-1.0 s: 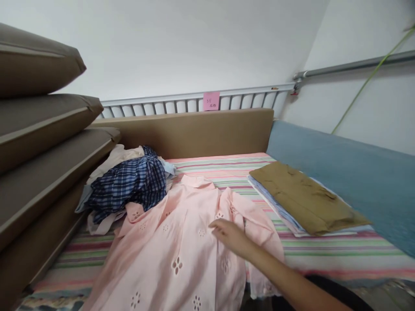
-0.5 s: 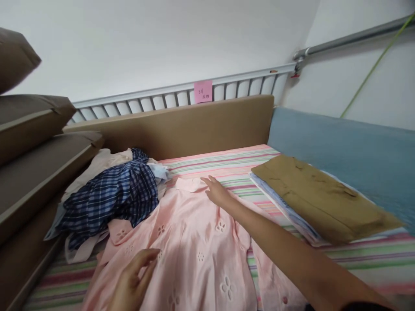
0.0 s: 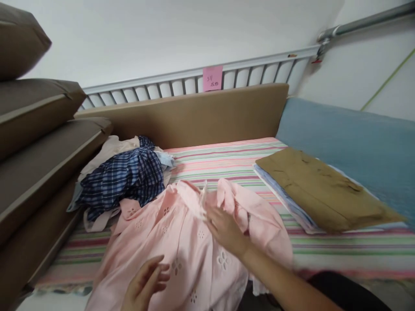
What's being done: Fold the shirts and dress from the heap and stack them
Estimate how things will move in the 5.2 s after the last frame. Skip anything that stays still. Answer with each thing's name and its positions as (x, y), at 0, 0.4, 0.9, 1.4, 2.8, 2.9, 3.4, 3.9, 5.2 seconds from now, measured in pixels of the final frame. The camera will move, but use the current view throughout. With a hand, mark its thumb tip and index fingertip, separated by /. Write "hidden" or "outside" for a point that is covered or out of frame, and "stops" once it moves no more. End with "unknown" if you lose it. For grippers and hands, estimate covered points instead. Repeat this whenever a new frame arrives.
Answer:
pink eyelet button-up blouse: (185, 251) (183, 272) (182, 272) (183, 277) (185, 264) (185, 262) (186, 263) (188, 267) (183, 264)
left hand: (161, 260)/(164, 253) (179, 252)/(167, 241) (170, 240)/(171, 240) (166, 235)/(160, 228) (196, 247)/(200, 244) (195, 249)/(198, 247) (197, 250)/(198, 249) (197, 251)/(194, 241) (200, 260)/(198, 238)
right hand: (208, 218)/(205, 219) (221, 284)/(216, 280) (222, 252)/(220, 235) (220, 261)/(220, 238) (223, 264)/(221, 246) (223, 264)/(221, 247) (223, 263)/(221, 248) (223, 263)/(221, 248) (231, 236)/(231, 226)

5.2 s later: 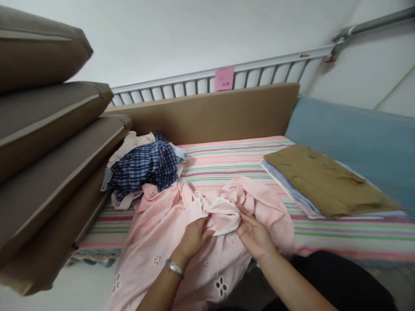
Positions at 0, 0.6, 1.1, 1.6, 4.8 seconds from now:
pink eyelet button-up blouse: (198, 233) (206, 235) (207, 235) (198, 232) (201, 75)
left hand: (212, 232)/(210, 216) (198, 222)/(205, 218) (204, 225)/(209, 224) (191, 209)/(196, 211) outside
right hand: (239, 212)/(239, 205) (241, 223)/(240, 212) (230, 214)/(221, 209) (253, 220)/(248, 222) outside

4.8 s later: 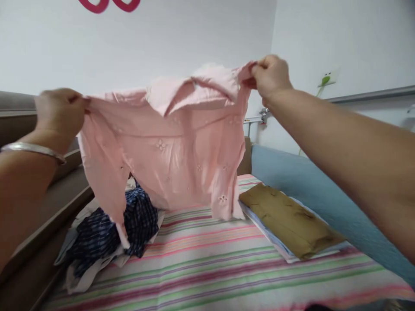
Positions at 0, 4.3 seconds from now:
pink eyelet button-up blouse: (175, 147) (203, 271)
left hand: (86, 98)/(81, 103) (114, 273)/(112, 264)
right hand: (248, 64)/(246, 68) (277, 266)/(269, 266)

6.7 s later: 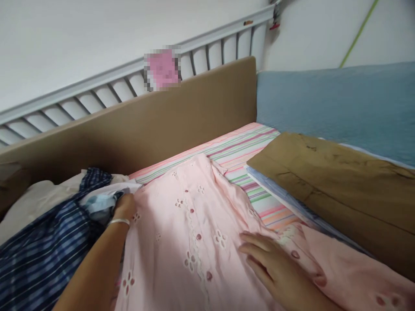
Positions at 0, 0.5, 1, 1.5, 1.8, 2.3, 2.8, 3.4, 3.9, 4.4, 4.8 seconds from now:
pink eyelet button-up blouse: (195, 242) (206, 229) (219, 238) (244, 245) (243, 266) outside outside outside (208, 282) (206, 259) (206, 256)
left hand: (136, 198)/(134, 202) (189, 172)/(192, 171) (223, 150)/(220, 154) (227, 148)/(228, 149) (224, 198)/(218, 186) outside outside outside/(171, 298) (126, 245)/(128, 242) (128, 223)/(124, 226) (137, 218)/(137, 223)
right hand: (249, 257)/(237, 251) (277, 236)/(260, 221) unknown

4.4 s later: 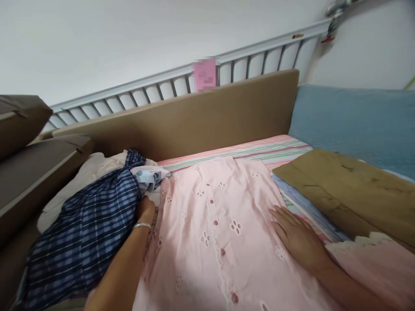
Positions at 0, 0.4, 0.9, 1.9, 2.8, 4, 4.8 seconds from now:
pink eyelet button-up blouse: (220, 242) (221, 240) (219, 240) (217, 225) (218, 224) (210, 223) (216, 221)
left hand: (158, 198)/(154, 199) (164, 196)/(164, 200) (153, 195)/(153, 197) unknown
right hand: (275, 224)/(270, 212) (275, 224)/(270, 212) (275, 223)/(269, 212) (276, 219)/(268, 208) (218, 176)/(217, 170) (198, 164)/(199, 164) (245, 198)/(240, 191)

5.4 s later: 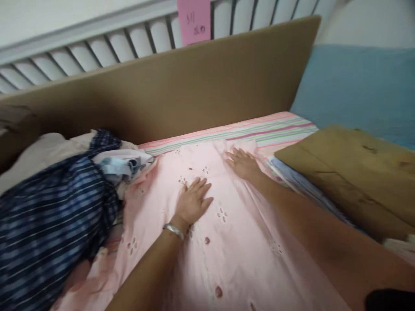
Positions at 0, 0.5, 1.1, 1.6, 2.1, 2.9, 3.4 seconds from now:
pink eyelet button-up blouse: (204, 229) (206, 221) (213, 254) (212, 282) (214, 305) (215, 299) outside
left hand: (212, 199)/(210, 186) (164, 180)/(162, 172) (151, 224)/(153, 209) outside outside outside outside
right hand: (227, 161)/(225, 153) (213, 184)/(210, 173) (214, 188)/(212, 175) outside outside outside outside

